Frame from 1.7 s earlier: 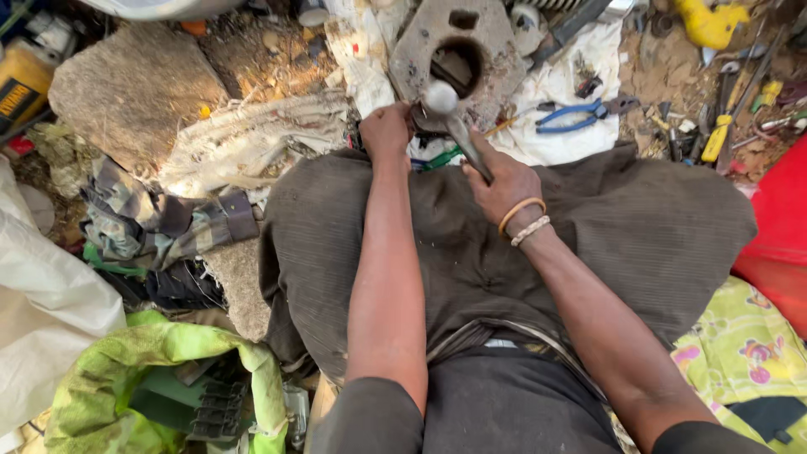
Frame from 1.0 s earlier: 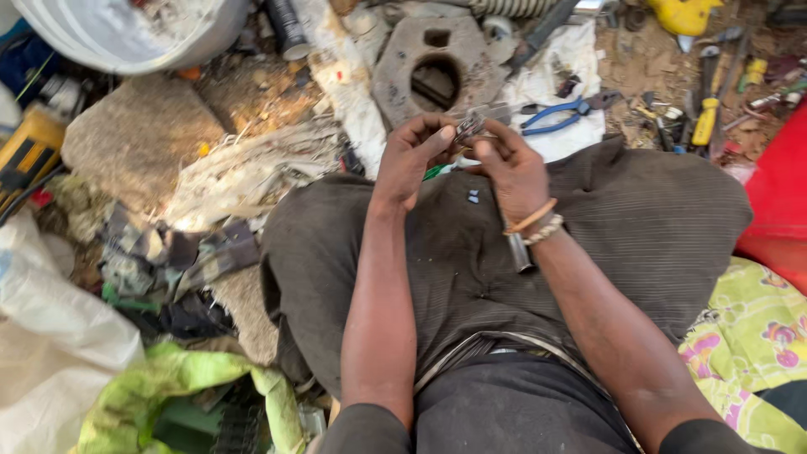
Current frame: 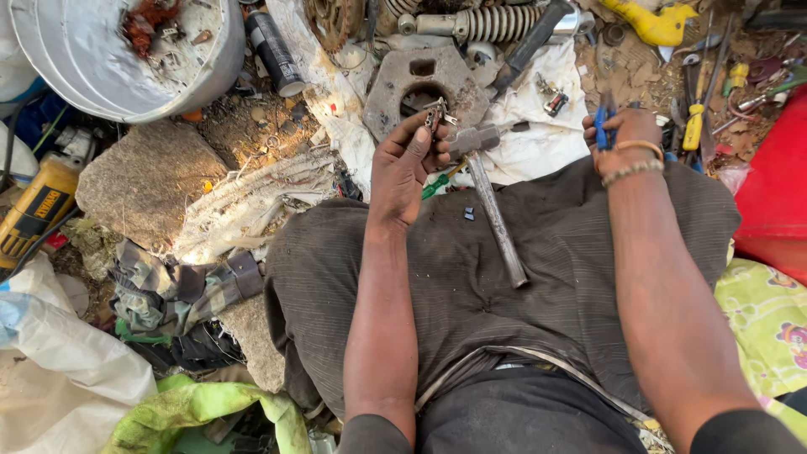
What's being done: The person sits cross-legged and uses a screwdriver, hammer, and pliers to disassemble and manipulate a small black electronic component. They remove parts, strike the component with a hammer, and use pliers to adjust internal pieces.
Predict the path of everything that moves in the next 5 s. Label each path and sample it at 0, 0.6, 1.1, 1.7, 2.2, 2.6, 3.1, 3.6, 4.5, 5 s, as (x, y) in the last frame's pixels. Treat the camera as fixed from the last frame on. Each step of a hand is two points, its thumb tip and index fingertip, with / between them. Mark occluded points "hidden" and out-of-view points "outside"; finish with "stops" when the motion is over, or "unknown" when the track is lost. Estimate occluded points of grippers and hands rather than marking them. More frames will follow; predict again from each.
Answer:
blue-handled pliers: (605, 124) (552, 200) (553, 165) (555, 158) (522, 203) (521, 196) (529, 208) (528, 201) (565, 170) (541, 216)
small black electronic component: (435, 119) (477, 158) (504, 180) (476, 171) (482, 172) (486, 175) (499, 186) (495, 188) (484, 177) (465, 179)
left hand: (422, 129)/(432, 111) (458, 170)/(469, 154) (493, 183)/(490, 178) (467, 181)/(473, 169) (474, 185)/(475, 172) (482, 191)/(478, 175) (483, 191)/(495, 175) (471, 190)/(484, 171) (474, 191)/(465, 162) (456, 183)/(471, 172)
right hand: (608, 121)/(611, 111) (527, 198)/(514, 192) (526, 192)/(520, 177) (531, 175)/(526, 169) (513, 222)/(520, 203) (517, 217)/(526, 188) (516, 215)/(520, 186) (527, 206)/(526, 180) (513, 192)/(527, 177) (515, 232)/(512, 216)

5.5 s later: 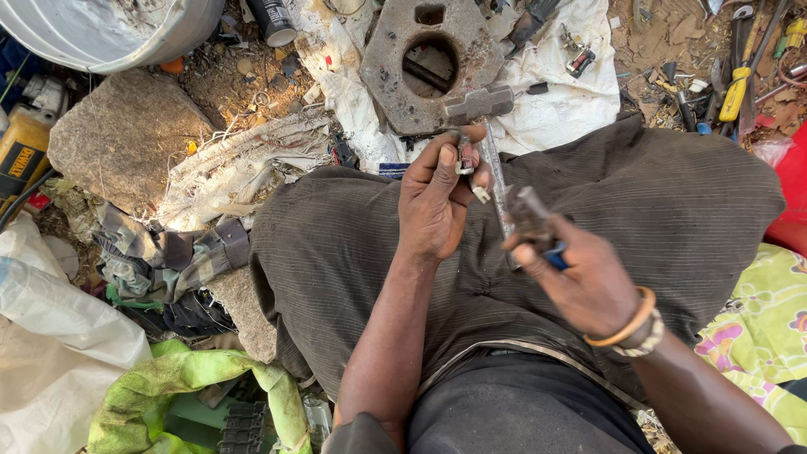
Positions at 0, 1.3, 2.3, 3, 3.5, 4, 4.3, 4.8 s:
blue-handled pliers: (540, 230) (557, 195) (541, 162) (535, 120) (517, 108) stops
small black electronic component: (467, 161) (494, 171) (488, 155) (469, 124) (477, 129) (476, 141) (475, 137) (490, 126)
left hand: (444, 154)/(470, 135) (475, 164)/(499, 152) (491, 128)/(501, 144) (457, 119)/(469, 113) (462, 120)/(462, 108) (464, 123)/(473, 118) (452, 120)/(461, 108) (480, 135)/(482, 122)
right hand: (515, 249)/(512, 237) (539, 209)/(547, 164) (547, 175)/(546, 143) (536, 135)/(536, 109) (500, 138)/(495, 125) (497, 142)/(495, 133) (496, 135)/(492, 132) (520, 120)/(509, 126)

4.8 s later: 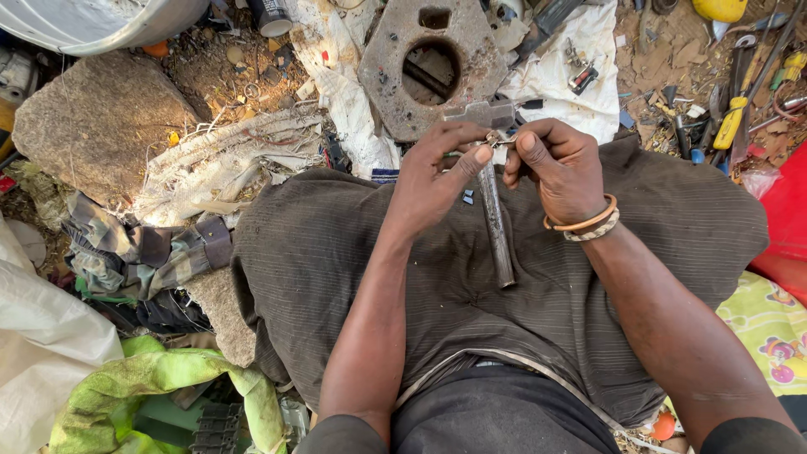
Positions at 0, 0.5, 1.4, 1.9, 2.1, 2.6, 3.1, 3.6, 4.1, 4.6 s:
small black electronic component: (494, 141) (494, 147) (492, 142) (496, 132) (500, 143) (498, 150) (499, 155) (493, 186) (504, 183) (500, 173)
left hand: (485, 151)/(486, 136) (473, 126)/(496, 135) (490, 139)/(492, 131) (489, 144)/(483, 135) (487, 142)/(483, 133) (491, 145)/(493, 128) (491, 159)/(486, 148) (496, 172)/(497, 157) (496, 175)/(502, 165) (502, 170)/(498, 160)
right hand: (526, 138)/(513, 142) (516, 157)/(514, 153) (493, 180)/(502, 171) (496, 166)/(514, 162) (498, 166)/(514, 150) (520, 174)/(505, 162) (518, 165)/(520, 153) (508, 208)/(506, 194) (515, 186)/(515, 173) (523, 187)/(521, 177)

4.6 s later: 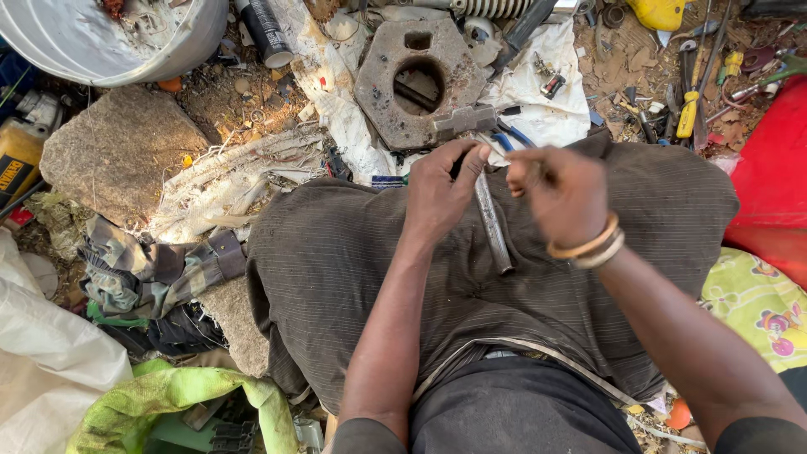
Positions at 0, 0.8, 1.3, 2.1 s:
small black electronic component: (488, 159) (472, 165) (482, 162) (490, 175)
left hand: (489, 154)/(485, 149) (470, 150)/(463, 146) (479, 155)/(477, 152) (489, 166)/(489, 171)
right hand: (509, 167)/(506, 160) (492, 173)/(488, 173) (498, 176)/(494, 175) (501, 174)/(501, 175)

